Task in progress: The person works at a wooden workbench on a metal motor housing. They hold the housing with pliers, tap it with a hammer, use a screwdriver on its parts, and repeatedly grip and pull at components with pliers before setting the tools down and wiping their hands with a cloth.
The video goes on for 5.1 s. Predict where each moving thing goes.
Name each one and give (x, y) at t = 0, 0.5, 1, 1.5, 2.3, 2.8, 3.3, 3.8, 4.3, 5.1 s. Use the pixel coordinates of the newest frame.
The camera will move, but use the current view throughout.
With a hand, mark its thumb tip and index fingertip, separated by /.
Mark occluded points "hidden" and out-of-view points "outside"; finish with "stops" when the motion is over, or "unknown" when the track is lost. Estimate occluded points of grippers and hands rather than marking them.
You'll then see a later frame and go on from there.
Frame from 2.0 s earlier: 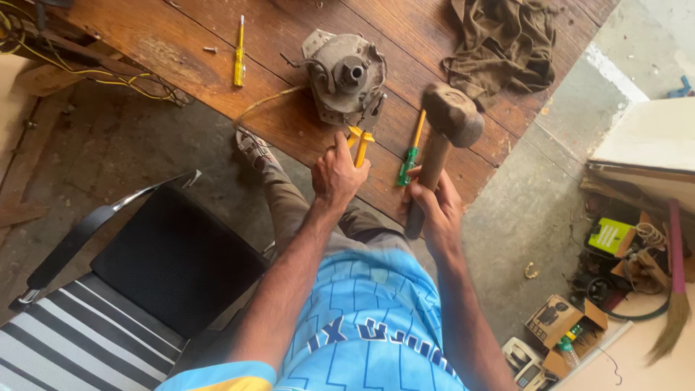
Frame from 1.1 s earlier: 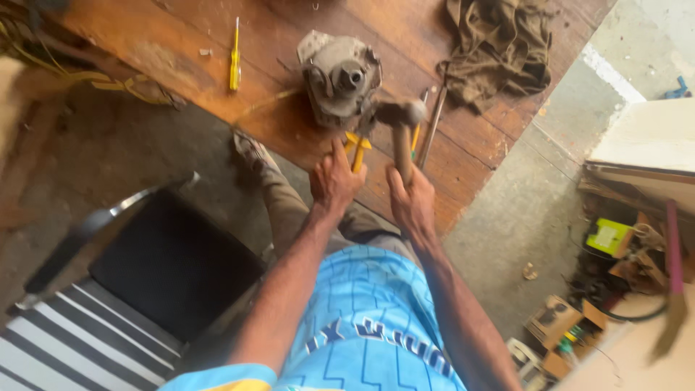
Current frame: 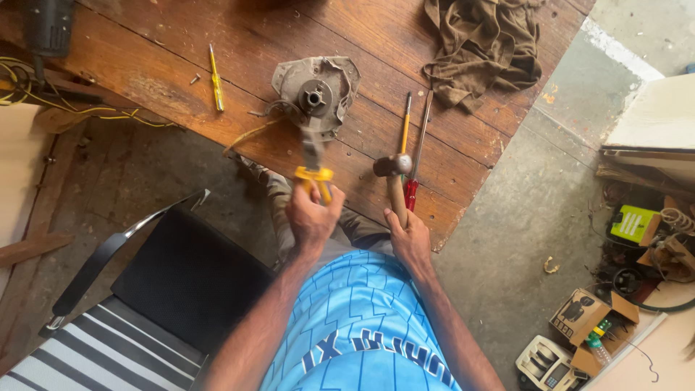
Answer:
yellow-handled pliers: (314, 175) (288, 108) (291, 89) (339, 177) (340, 159) (340, 157) (343, 153) (344, 153) (359, 188) (364, 199)
left hand: (336, 186)/(320, 186) (317, 124)/(289, 108) (303, 113)/(272, 82) (347, 193)/(327, 178) (348, 180)/(326, 169) (348, 178)/(327, 164) (353, 174)/(331, 160) (353, 174)/(330, 155) (367, 211)/(347, 195) (368, 224)/(347, 205)
right hand: (389, 210)/(393, 225) (388, 210)/(396, 219) (388, 210)/(395, 218) (388, 209)/(395, 216) (390, 208)/(397, 218) (390, 209)/(396, 220) (390, 208)/(396, 218) (391, 208)/(397, 218) (386, 198)/(389, 216) (390, 179)/(398, 162)

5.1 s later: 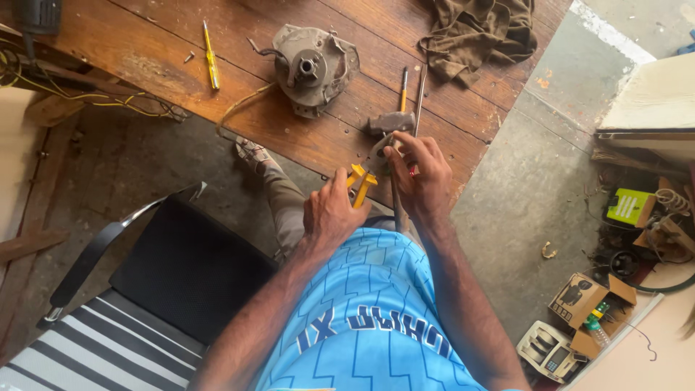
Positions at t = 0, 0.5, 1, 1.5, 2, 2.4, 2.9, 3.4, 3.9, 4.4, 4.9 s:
yellow-handled pliers: (363, 176) (363, 171) (357, 171) (334, 127) (333, 127) (333, 130) (332, 129) (335, 127) (337, 128) (332, 138) (341, 161)
wooden-handled hammer: (395, 163) (395, 163) (395, 163) (395, 163) (395, 163) (395, 163) (395, 163) (394, 150) (417, 118) (375, 142) (405, 162)
long metal bolt: hidden hidden hidden hidden hidden hidden hidden hidden hidden (346, 106) (358, 128)
left hand: (367, 202)/(346, 183) (360, 198)/(349, 163) (354, 197)/(343, 162) (340, 151)/(318, 126) (337, 147)/(319, 128) (338, 148)/(320, 128) (338, 148)/(319, 126) (341, 146)/(323, 125) (343, 147)/(321, 122) (340, 151)/(316, 120) (342, 176)/(329, 156)
right hand: (388, 151)/(396, 134) (390, 142)/(395, 138) (387, 145)/(394, 135) (387, 174)/(393, 164) (392, 180)/(396, 172) (389, 181)/(393, 174) (390, 180)/(395, 174) (387, 178)/(402, 166) (401, 171)/(406, 168) (373, 172)/(379, 165) (395, 193)/(403, 193)

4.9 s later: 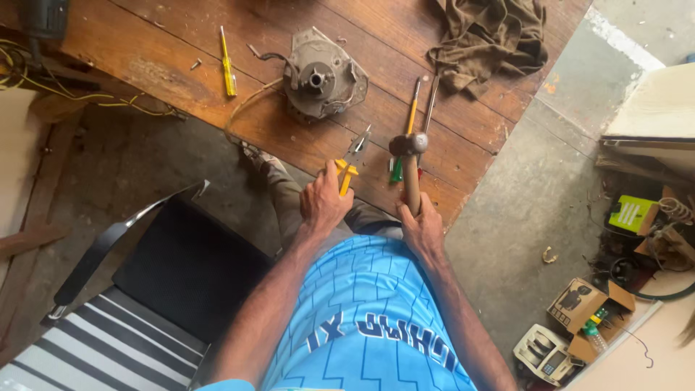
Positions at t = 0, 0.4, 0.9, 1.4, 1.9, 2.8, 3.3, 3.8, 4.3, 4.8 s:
wooden-handled hammer: (410, 173) (405, 171) (422, 147) (430, 152) stops
long metal bolt: (364, 136) (347, 138) (368, 132) (369, 131) (369, 131) (369, 131) (369, 131) (369, 131) (369, 131) hidden
left hand: (347, 184)/(335, 163) (338, 187)/(324, 170) (350, 178)/(338, 155) (307, 212)/(297, 199) (292, 256)/(298, 261) (332, 244)/(333, 245) (331, 248)/(333, 244) (303, 217)/(299, 216) (272, 204)/(270, 200) (231, 168)/(231, 164)
right hand: (400, 202)/(407, 202) (394, 200)/(398, 200) (421, 168)/(426, 170) (459, 249)/(451, 248) (425, 269)/(408, 265) (351, 245)/(351, 244) (346, 250)/(347, 250) (359, 240)/(354, 234) (363, 151)/(360, 155) (333, 70)/(337, 94)

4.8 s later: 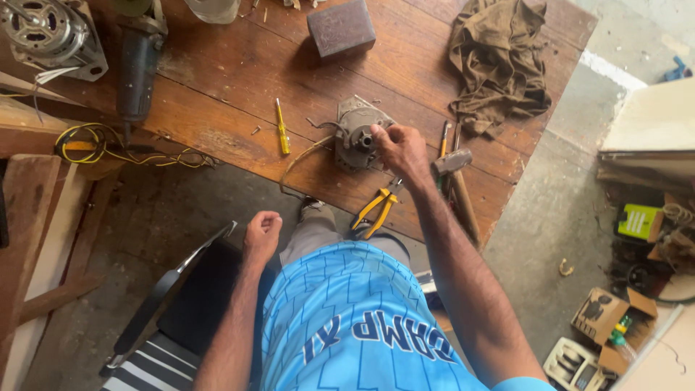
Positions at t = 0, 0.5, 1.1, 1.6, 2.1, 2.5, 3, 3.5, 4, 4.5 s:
left hand: (281, 214)/(279, 210) (320, 169)/(319, 161) (360, 145)/(358, 143) (360, 144)/(356, 141) (358, 143)/(356, 138) (356, 140)/(353, 131) (358, 142)/(355, 137) stops

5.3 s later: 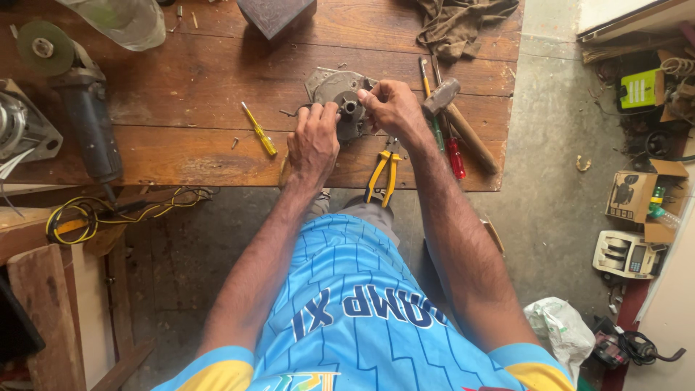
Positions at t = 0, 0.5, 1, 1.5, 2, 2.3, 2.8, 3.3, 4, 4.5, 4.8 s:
small dark metal part: hidden hidden hidden hidden (308, 112) (10, 207) outside hidden hidden hidden hidden
left hand: (339, 115)/(333, 114) (340, 117)/(335, 110) (340, 119)/(334, 108) (337, 118)/(334, 112) (306, 122)/(301, 115) (12, 212)/(3, 212) outside outside (221, 199)/(216, 190) (322, 161)/(322, 145) (305, 178)/(302, 162)
right hand: (360, 92)/(368, 107) (360, 91)/(368, 106) (359, 93)/(367, 107) (358, 94)/(366, 109) (360, 94)/(367, 108) (363, 95)/(372, 108) (370, 82)/(377, 93) (375, 80)/(381, 89) (369, 95)/(376, 110) (371, 95)/(370, 109) (363, 94)/(367, 112)

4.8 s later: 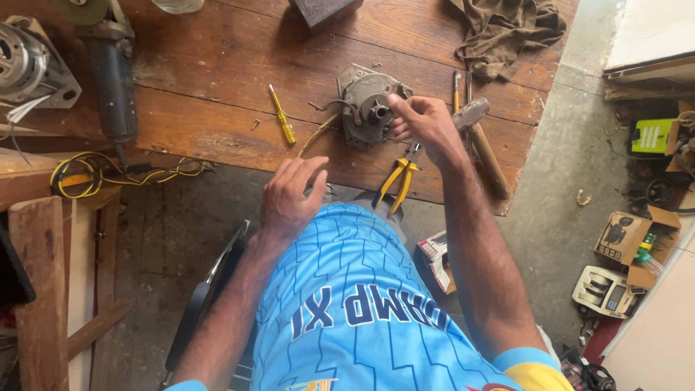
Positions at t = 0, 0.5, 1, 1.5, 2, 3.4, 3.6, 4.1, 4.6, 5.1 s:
yellow-handled pliers: (405, 167) (405, 167) (405, 167) (402, 167) (434, 168) (389, 168) (387, 167) (384, 163) (385, 164) (389, 167)
long metal bolt: hidden hidden hidden (421, 138) (441, 136) (421, 81) stops
left hand: (323, 175)/(324, 158) (325, 184)/(325, 170) (329, 195)/(328, 181) (348, 202)/(345, 191) (388, 124)/(371, 105) (375, 116)/(372, 109) (375, 115)/(372, 106) (370, 111)/(367, 102) (370, 109)/(367, 104) (374, 113)/(369, 108)
right hand: (394, 99)/(393, 116) (403, 114)/(397, 111) (403, 110)/(398, 106) (380, 174)/(407, 171) (428, 193)/(425, 174) (395, 205)/(384, 183) (392, 200)/(382, 176) (375, 186)/(383, 172) (375, 188)/(373, 176) (383, 193)/(386, 194)

